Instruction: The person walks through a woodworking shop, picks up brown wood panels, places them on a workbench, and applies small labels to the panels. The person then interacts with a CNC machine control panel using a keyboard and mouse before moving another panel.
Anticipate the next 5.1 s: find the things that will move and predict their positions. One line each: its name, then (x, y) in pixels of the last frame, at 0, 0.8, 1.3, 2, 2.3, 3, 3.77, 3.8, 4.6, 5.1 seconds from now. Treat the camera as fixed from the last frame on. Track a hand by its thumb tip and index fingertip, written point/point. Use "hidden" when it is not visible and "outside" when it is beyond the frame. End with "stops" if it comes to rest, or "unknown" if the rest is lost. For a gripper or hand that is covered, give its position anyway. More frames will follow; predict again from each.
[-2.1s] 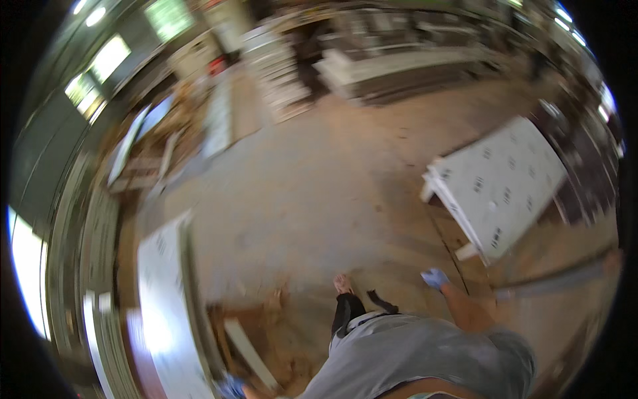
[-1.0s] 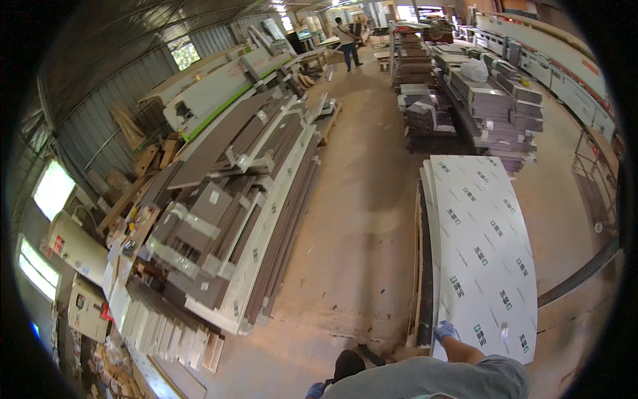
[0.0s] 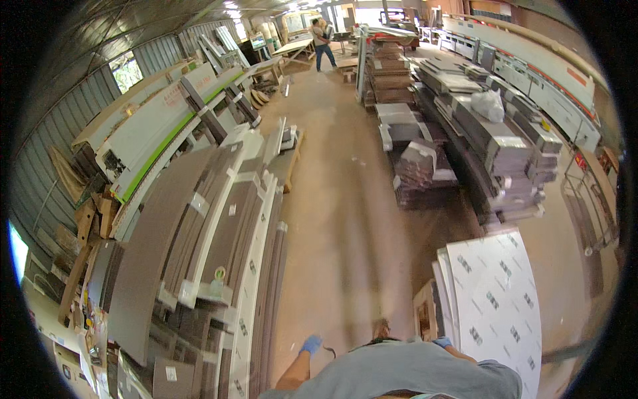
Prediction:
left hand: (324, 338)/(320, 338) (304, 210)/(301, 214) (310, 185)/(308, 190) (301, 116)/(300, 120) (306, 119)/(303, 124) (303, 90)/(301, 93) (306, 85)/(305, 88) (306, 83)/(305, 87) (309, 74)/(308, 77) (309, 59)/(308, 60)
right hand: (430, 341)/(432, 342) (391, 223)/(393, 227) (370, 151)/(373, 154) (364, 137)/(365, 140) (352, 109)/(355, 111) (344, 96)/(346, 98) (331, 75)/(332, 76) (331, 75)/(332, 76) (328, 63)/(329, 64) (333, 65)/(335, 66)

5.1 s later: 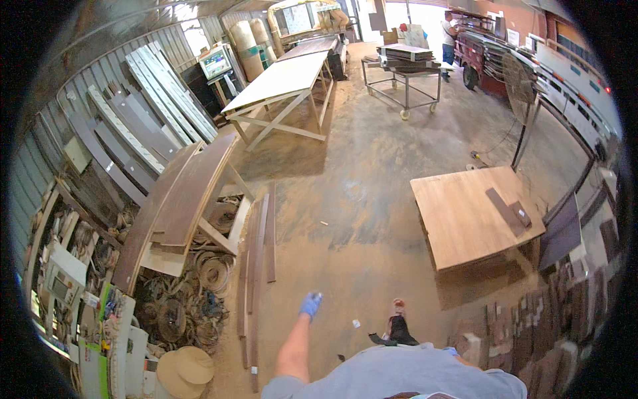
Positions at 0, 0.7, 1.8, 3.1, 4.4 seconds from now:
left hand: (323, 293)/(318, 292) (330, 248)/(326, 256) (333, 135)/(331, 141) (326, 69)/(326, 70) (322, 64)/(322, 68)
right hand: (434, 352)/(438, 354) (403, 200)/(405, 204) (374, 114)/(376, 117) (339, 66)/(339, 68) (326, 63)/(325, 66)

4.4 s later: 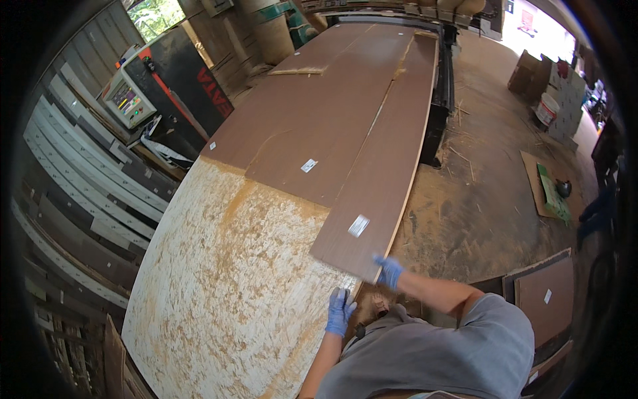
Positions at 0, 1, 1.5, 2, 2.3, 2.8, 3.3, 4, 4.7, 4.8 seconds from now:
long narrow brown wood panel: (389, 160) (298, 357) (248, 392) outside outside outside outside outside outside outside
left hand: (341, 293)/(341, 289) outside outside outside outside outside outside outside outside outside
right hand: (372, 256)/(368, 255) outside/(271, 395) (269, 331)/(258, 318) (264, 357)/(266, 350) (253, 382)/(254, 377) outside/(222, 398) outside outside outside outside

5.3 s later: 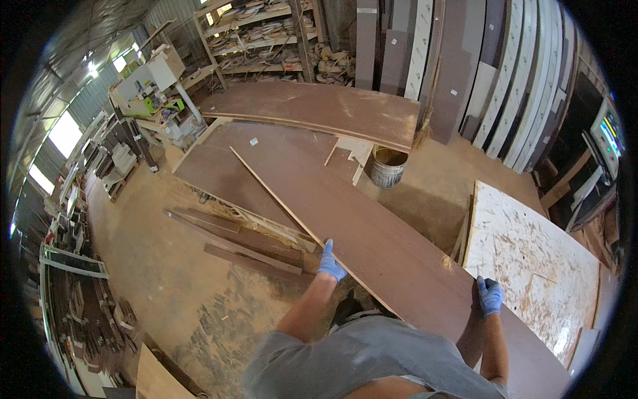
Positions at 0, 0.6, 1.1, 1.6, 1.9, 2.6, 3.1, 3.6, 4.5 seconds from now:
long narrow brown wood panel: (389, 254) (391, 170) (380, 130) (353, 121) (343, 110) (354, 114) (346, 112) hidden hidden
left hand: (328, 239)/(342, 241) (376, 177)/(384, 181) (396, 145)/(403, 153) (354, 129)/(360, 138) (326, 114)/(319, 124) (433, 148)/(431, 145) (435, 154)/(436, 148) (427, 151)/(427, 143) (492, 156)/(492, 155)
right hand: (477, 279)/(482, 288) (455, 180)/(460, 187) (409, 118)/(412, 121) (441, 135)/(446, 139) (399, 110)/(401, 112) (456, 161)/(454, 166) (467, 193)/(470, 195) (463, 199)/(464, 195) (522, 191)/(523, 196)

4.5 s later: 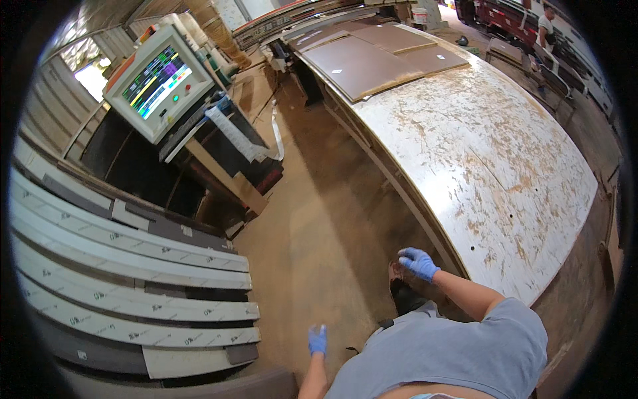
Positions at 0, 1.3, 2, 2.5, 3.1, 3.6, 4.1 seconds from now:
wide rectangular brown wood panel: (356, 65) (356, 65) (368, 67) (384, 88) (471, 177) (472, 152) (472, 152)
small white label sticker: hidden (372, 111) (354, 109) (344, 103) (401, 143) (354, 104) (326, 95)
left hand: (325, 327)/(316, 325) (372, 110)/(373, 113) (355, 111)/(356, 113) (346, 104)/(345, 108) (398, 145)/(399, 150) (355, 107)/(355, 105) (325, 101)/(323, 97)
right hand: (400, 260)/(399, 254) (412, 127)/(412, 131) (382, 101)/(381, 104) (452, 143)/(447, 148) (526, 225)/(524, 228) (381, 108)/(379, 117) (327, 89)/(328, 93)

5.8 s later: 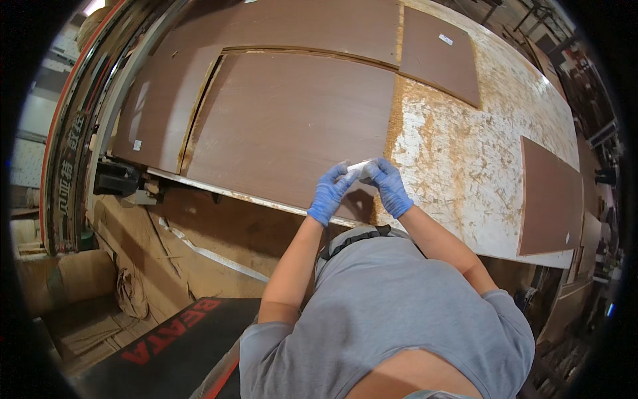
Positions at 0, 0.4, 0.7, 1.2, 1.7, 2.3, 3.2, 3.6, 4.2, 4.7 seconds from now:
squarish brown wood panel: (291, 130) (291, 130) (291, 130) (291, 130) (291, 130) (291, 130) (291, 130) (291, 130) (292, 127) (288, 145)
small white label sticker: (358, 169) (360, 168) (369, 171) (370, 181) (365, 191) (365, 193) (347, 171) (345, 174) (349, 171) (349, 171)
left hand: (355, 173)/(351, 166) (350, 171)/(351, 166) (350, 169)/(350, 161) (363, 176)/(366, 174) (358, 175)/(365, 174) (338, 165)/(339, 163) (353, 204)/(353, 199) (327, 200)/(325, 191) (319, 208)/(304, 196) (295, 221)/(295, 220)
right hand: (369, 166)/(365, 164) (375, 167)/(372, 164) (374, 168)/(372, 165) (373, 180)/(372, 180) (372, 181)/(370, 183) (370, 185)/(373, 187) (352, 191)/(352, 177) (343, 194)/(348, 163) (369, 197)/(375, 186) (365, 231)/(366, 222)

